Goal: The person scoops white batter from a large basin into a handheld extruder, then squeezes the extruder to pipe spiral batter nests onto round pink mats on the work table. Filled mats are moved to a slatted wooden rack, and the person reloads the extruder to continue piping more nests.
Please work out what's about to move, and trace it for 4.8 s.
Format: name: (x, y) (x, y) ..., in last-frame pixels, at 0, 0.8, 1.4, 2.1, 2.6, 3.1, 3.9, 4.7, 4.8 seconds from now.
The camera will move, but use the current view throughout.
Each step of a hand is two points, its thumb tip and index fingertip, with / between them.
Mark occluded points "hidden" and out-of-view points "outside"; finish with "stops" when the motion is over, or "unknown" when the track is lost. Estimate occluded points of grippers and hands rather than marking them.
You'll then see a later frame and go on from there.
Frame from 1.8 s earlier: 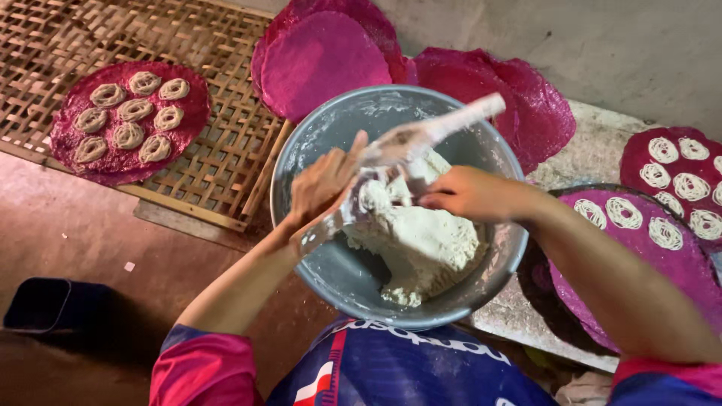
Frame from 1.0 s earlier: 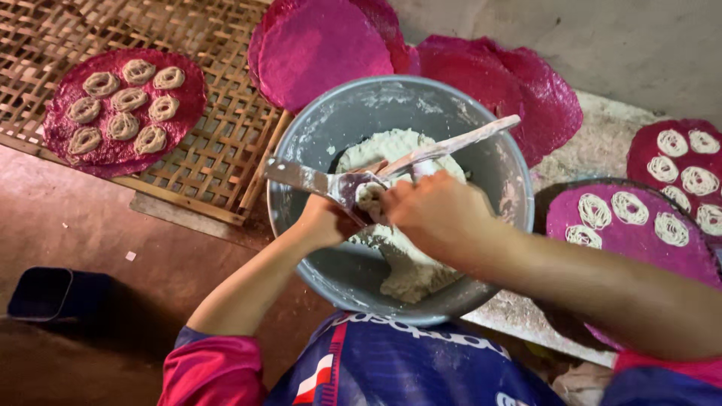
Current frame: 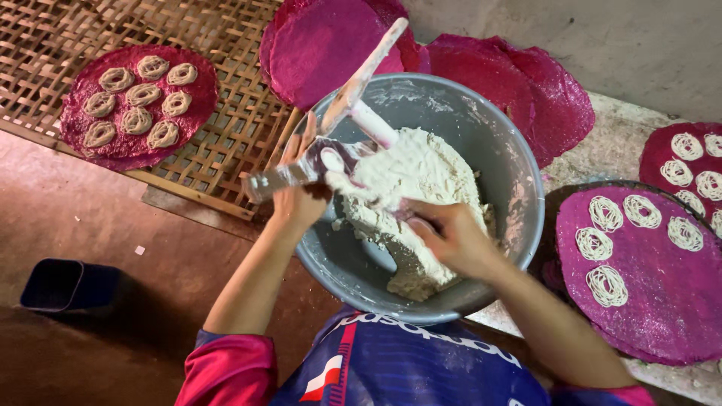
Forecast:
handheld lever batter extruder: (332, 156) (368, 189) (474, 205) (684, 301) outside outside (663, 285) (659, 274) (658, 273)
flat wooden stick: (400, 212) (378, 203) (401, 211) (425, 220) stops
round pink mat: (641, 273) (641, 273) (641, 273) (641, 273) (612, 262) (595, 255) (652, 259) stops
left hand: (342, 168)/(324, 126) (376, 217)/(373, 159) (411, 250)/(425, 229) (684, 349)/(717, 329) (553, 259)/(535, 218) (560, 210)/(556, 181) (588, 194)/(607, 202) (593, 206)/(617, 221) (588, 227)/(602, 247)
right hand: (413, 220)/(404, 201) (414, 223)/(411, 209) (552, 203)/(543, 122) (710, 343)/outside outside outside/(699, 314) (718, 328)/(685, 370) (721, 317)/(692, 342) (717, 318)/(689, 342)

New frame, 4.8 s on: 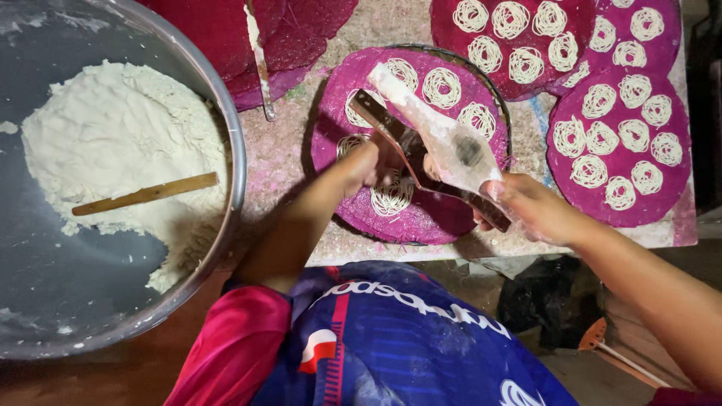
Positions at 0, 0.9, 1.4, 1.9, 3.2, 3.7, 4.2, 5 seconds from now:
handheld lever batter extruder: (446, 152) (427, 120) (429, 120) (443, 101) (476, 116) (490, 108) (497, 129) (465, 164)
left hand: (383, 119)/(407, 135) (332, 38)/(362, 49) (338, 37)/(365, 46) (379, 60)/(416, 96) (402, 16)/(426, 46) (447, 45)/(471, 73) (419, 100)/(437, 96) (392, 85)/(408, 114)
right hand: (491, 186)/(480, 211) (476, 139)/(470, 183) (478, 132)/(479, 178) (486, 124)/(478, 151) (522, 142)/(518, 181) (535, 136)/(521, 155) (533, 169)/(520, 197) (506, 195)/(497, 200)

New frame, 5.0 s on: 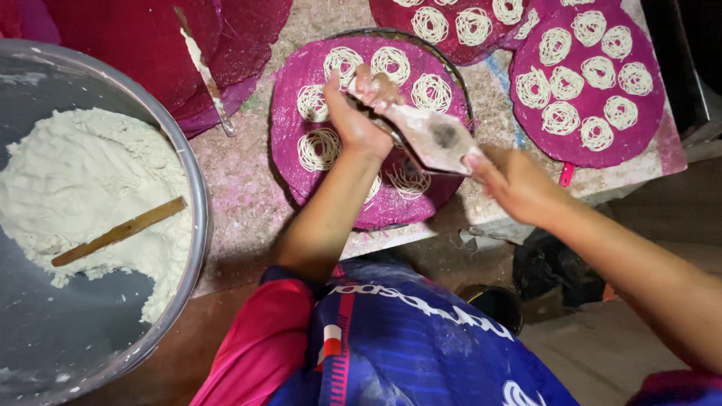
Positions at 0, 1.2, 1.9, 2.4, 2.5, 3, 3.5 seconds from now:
handheld lever batter extruder: (432, 138) (407, 69) (183, 55) (177, 56) (177, 56) (177, 56) hidden
left hand: (338, 75)/(360, 99) (306, 174)/(307, 145) (282, 205)/(279, 183) (270, 200)/(264, 179) (271, 200)/(266, 180) unknown
right hand: (471, 159)/(468, 166) (436, 109)/(439, 100) (221, 70)/(213, 32) (527, 181)/(537, 170) (495, 205)/(503, 192) (484, 202)/(496, 187) (521, 267)/(518, 264)

